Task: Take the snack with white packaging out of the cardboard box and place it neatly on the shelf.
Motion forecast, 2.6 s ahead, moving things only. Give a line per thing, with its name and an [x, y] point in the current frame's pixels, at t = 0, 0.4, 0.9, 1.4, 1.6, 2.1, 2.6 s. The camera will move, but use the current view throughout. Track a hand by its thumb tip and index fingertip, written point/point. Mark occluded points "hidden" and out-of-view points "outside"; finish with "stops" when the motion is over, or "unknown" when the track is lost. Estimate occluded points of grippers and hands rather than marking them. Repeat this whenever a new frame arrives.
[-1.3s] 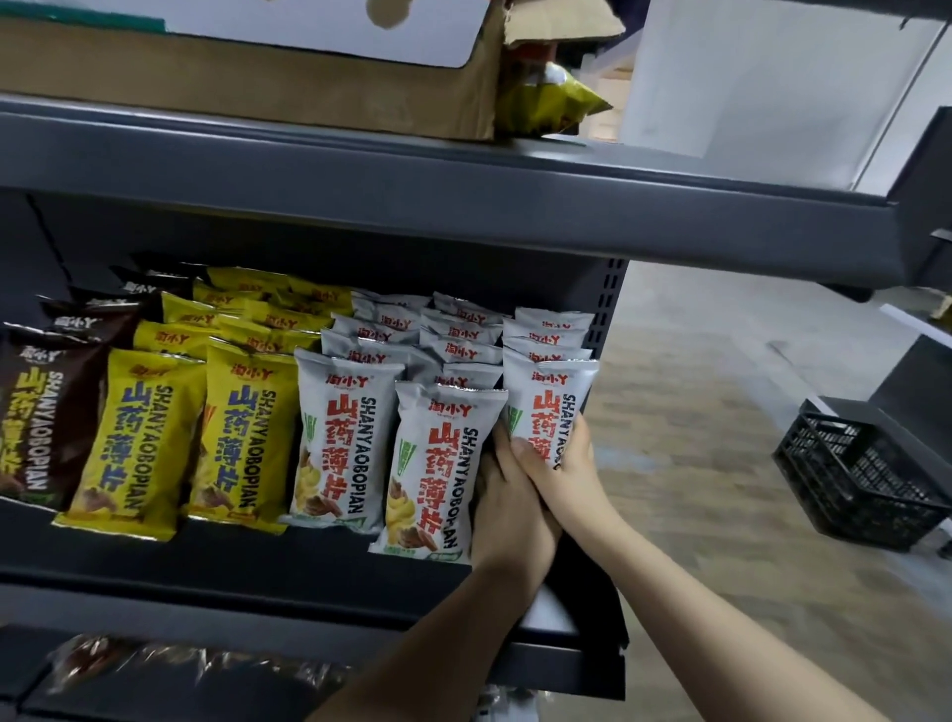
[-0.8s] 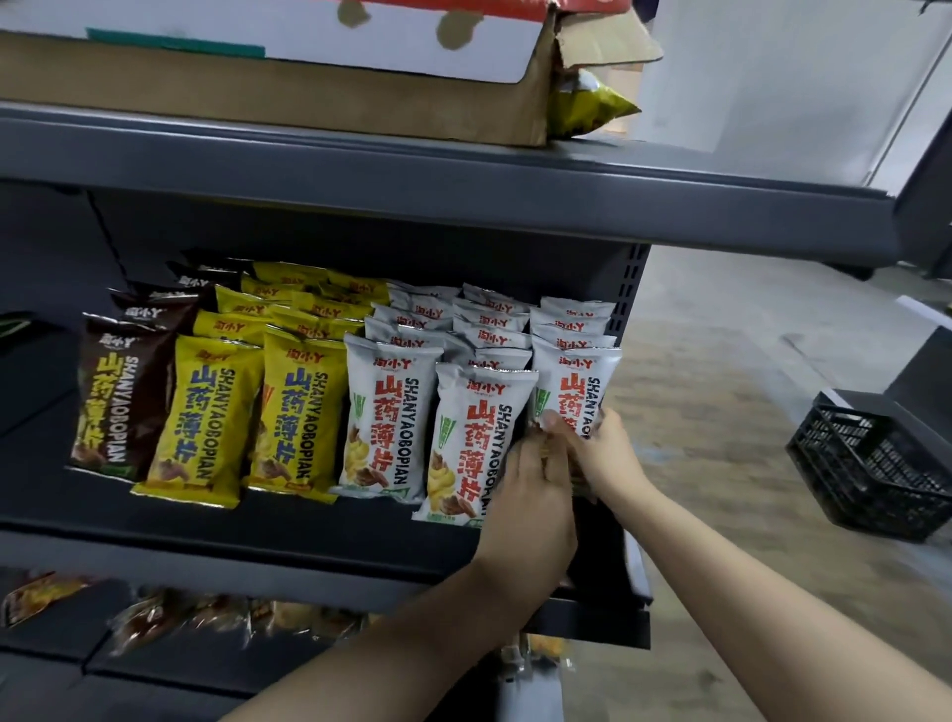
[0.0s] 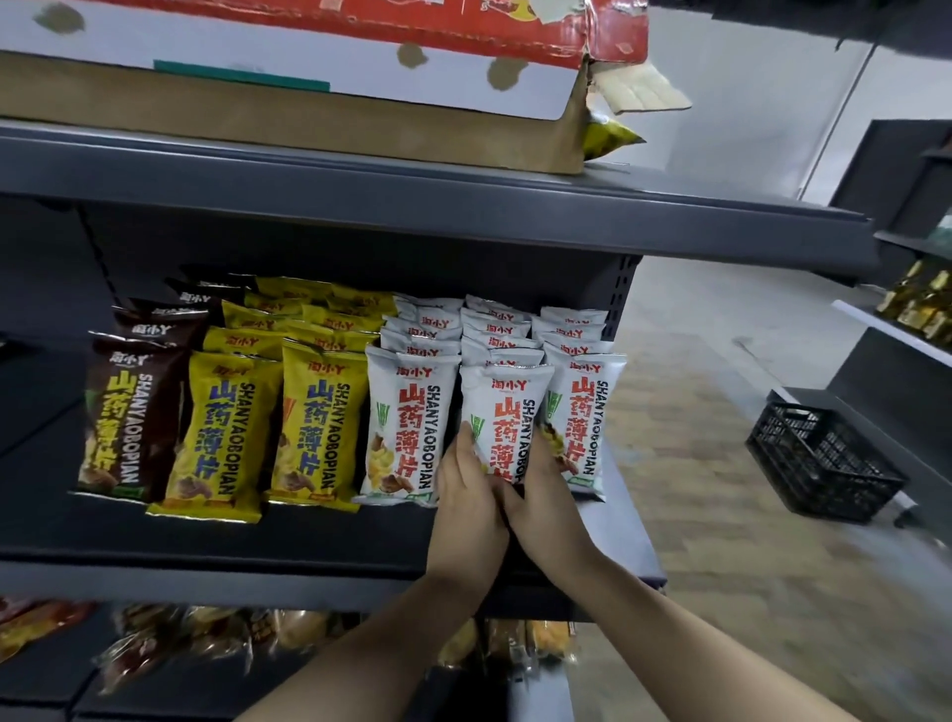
yellow snack bag: [222, 435] [222, 435] [222, 435] [222, 435] [228, 431] [233, 416] [231, 424]
left hand: [494, 481]/[461, 419] [445, 504]/[462, 444] [409, 484]/[382, 411] [304, 504]/[330, 449] [228, 504]/[206, 428] [214, 477]/[211, 390] [204, 510]/[201, 412]
right hand: [490, 468]/[504, 412] [491, 476]/[511, 426] [472, 497]/[510, 442] [479, 517]/[495, 465] [353, 534]/[362, 477] [303, 490]/[289, 424] [295, 495]/[278, 468]

